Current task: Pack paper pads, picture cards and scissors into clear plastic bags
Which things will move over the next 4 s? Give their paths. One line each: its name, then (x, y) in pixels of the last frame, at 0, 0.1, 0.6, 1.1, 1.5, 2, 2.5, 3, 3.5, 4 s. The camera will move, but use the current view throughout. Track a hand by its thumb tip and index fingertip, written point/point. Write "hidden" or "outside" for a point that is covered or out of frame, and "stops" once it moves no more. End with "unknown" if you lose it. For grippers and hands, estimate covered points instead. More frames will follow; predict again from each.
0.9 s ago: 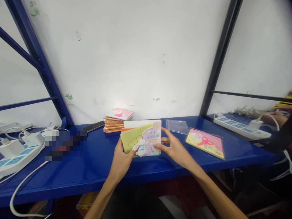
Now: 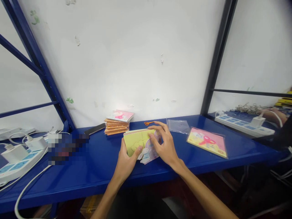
yellow paper pad: (141, 144) (141, 144) (140, 144) (140, 142) (128, 141) (122, 138) (123, 142) (122, 141) (135, 138) (144, 133)
lilac picture card: (150, 150) (150, 150) (150, 146) (148, 144) (145, 141) (136, 139) (137, 142) (135, 144) (139, 147) (137, 146)
clear plastic bag: (178, 126) (178, 126) (178, 126) (176, 125) (168, 135) (169, 136) (165, 134) (159, 136) (137, 147) (134, 144)
left hand: (141, 145)/(133, 136) (143, 146)/(135, 137) (144, 147)/(138, 141) (141, 144)/(137, 139) (135, 143)/(129, 133) (127, 139)/(119, 130) (127, 142)/(124, 132) (127, 143)/(123, 135) (121, 140)/(105, 122) (129, 140)/(128, 133)
right hand: (151, 134)/(149, 128) (151, 134)/(150, 130) (165, 119)/(158, 123) (179, 115)/(180, 112) (167, 127)/(173, 135) (181, 122)/(185, 131) (171, 124)/(169, 115) (164, 131)/(170, 112) (144, 146)/(138, 144) (144, 137)/(141, 133)

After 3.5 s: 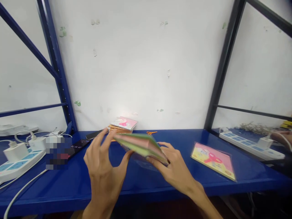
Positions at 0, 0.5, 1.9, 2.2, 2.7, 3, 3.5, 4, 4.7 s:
yellow paper pad: (141, 147) (150, 143) (144, 154) (144, 156) (143, 156) (144, 155) (143, 154) (142, 154) (139, 154)
lilac picture card: (145, 158) (143, 156) (142, 167) stops
clear plastic bag: (146, 158) (143, 154) (146, 159) (144, 159) (143, 159) (143, 159) (142, 159) stops
orange scissors: (151, 133) hidden (148, 135) (150, 136) (154, 116) (173, 134) (156, 141) (156, 149) (151, 151)
left hand: (128, 148)/(115, 129) (135, 149)/(135, 141) (138, 149)/(131, 142) (137, 147)/(131, 143) (137, 149)/(131, 142) stops
right hand: (150, 157)/(144, 154) (152, 147)/(147, 143) (149, 139)/(149, 134) (151, 138)/(152, 135) (157, 120)/(156, 118) (164, 141)/(163, 142) (150, 145)/(151, 144) (152, 147)/(152, 153) (147, 150)/(146, 153)

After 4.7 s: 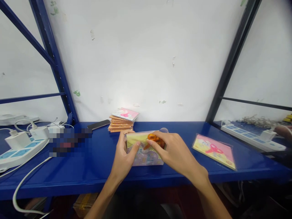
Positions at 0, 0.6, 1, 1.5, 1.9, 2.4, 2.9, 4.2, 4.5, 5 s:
yellow paper pad: (142, 144) (146, 144) (147, 145) (151, 146) (154, 145) (151, 146) (152, 146) (157, 124) (159, 122) (159, 122)
lilac picture card: (146, 157) (146, 156) (146, 156) (147, 157) (147, 157) (146, 157) (147, 157) (152, 129) stops
clear plastic bag: (145, 148) (146, 149) (147, 148) (150, 150) (152, 148) (150, 150) (151, 150) (155, 126) (159, 123) (159, 123)
orange scissors: (154, 141) (149, 159) (150, 159) (152, 160) (153, 159) (153, 159) (153, 159) (155, 128) stops
bagged pink and yellow craft kit: (214, 151) (214, 151) (214, 151) (214, 151) (214, 151) (214, 151) (214, 150) (202, 155) (190, 154) (186, 161)
left hand: (140, 140)/(134, 134) (140, 140)/(134, 134) (140, 140)/(135, 132) (138, 139)/(136, 134) (138, 140)/(132, 141) (139, 138)/(133, 129) (139, 140)/(137, 137) (150, 120)/(147, 117) (174, 129)/(172, 127) (194, 183)/(183, 146)
right hand: (151, 140)/(149, 143) (154, 136)/(151, 137) (162, 134)/(159, 136) (162, 137)/(158, 135) (169, 132)/(162, 140) (201, 120)/(193, 127) (219, 143)/(217, 142) (204, 141)/(203, 144) (192, 141)/(192, 144) (186, 157)/(184, 144)

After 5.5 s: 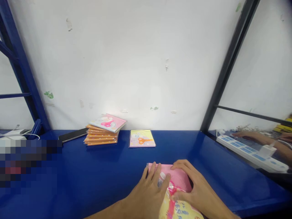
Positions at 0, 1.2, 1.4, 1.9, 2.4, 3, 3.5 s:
bagged pink and yellow craft kit: (175, 193) (147, 137) (144, 135) stops
pink paper pad: (111, 122) (111, 122) (113, 122) (112, 132) (140, 147) (143, 164) (139, 149)
white and blue picture card: (104, 124) (104, 124) (102, 122) (105, 135) (138, 154) (146, 173) (147, 152)
pink scissors: (108, 123) (108, 123) (107, 125) (106, 130) (134, 150) (149, 169) (148, 145)
clear plastic bag: (108, 123) (108, 123) (109, 122) (109, 132) (140, 148) (144, 164) (141, 148)
left hand: outside/(169, 176) (143, 141)/(146, 130) (113, 134)/(120, 121) (98, 137)/(111, 129) (127, 158)/(141, 150) (132, 146)/(134, 148) (131, 144)/(128, 149)
right hand: (173, 195)/(172, 174) (151, 124)/(151, 123) (159, 122)/(158, 125) (126, 140)/(122, 138) (148, 144)/(143, 139) (154, 152)/(144, 148) unknown

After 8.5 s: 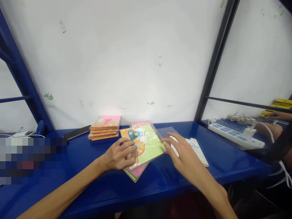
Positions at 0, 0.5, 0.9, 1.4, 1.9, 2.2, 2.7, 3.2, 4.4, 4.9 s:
green paper pad: (145, 145) (148, 145) (154, 142) (153, 145) (166, 141) (172, 137) (181, 134) (150, 142) hidden (222, 156)
orange picture card: (134, 144) (137, 141) (142, 138) (142, 140) (155, 139) (160, 135) (171, 133) (139, 139) hidden hidden
blue scissors: (133, 135) (139, 132) (138, 129) (138, 130) (149, 137) (154, 134) (156, 138) stops
clear plastic bag: (142, 145) (145, 145) (148, 141) (144, 143) (138, 141) (133, 138) (133, 136) (126, 134) stops
left hand: (135, 150)/(134, 157) (131, 148)/(135, 152) (128, 143)/(131, 143) (128, 142)/(131, 142) (124, 136)/(129, 139) (116, 130)/(123, 131) (117, 138)/(129, 132) (134, 137)/(138, 148) unknown
right hand: (165, 145)/(161, 142) (161, 142)/(162, 151) (166, 138)/(167, 144) (161, 141)/(159, 148) (172, 139)/(171, 140) (177, 137)/(178, 138) (187, 133)/(193, 138) (159, 140)/(159, 141) unknown

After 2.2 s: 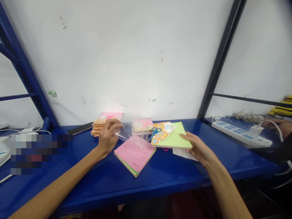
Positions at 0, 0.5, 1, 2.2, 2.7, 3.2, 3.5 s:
green paper pad: (173, 135) (182, 132) (150, 139) hidden (225, 155) (207, 154) (207, 154)
orange picture card: (161, 133) (172, 130) (140, 137) hidden hidden hidden (89, 151)
clear plastic bag: (133, 135) (133, 134) (127, 131) stops
left hand: (116, 128)/(123, 128) (118, 136)/(130, 129) (134, 134)/(138, 145) unknown
right hand: (178, 135)/(179, 136) (189, 131)/(195, 136) (160, 137)/(160, 139) unknown

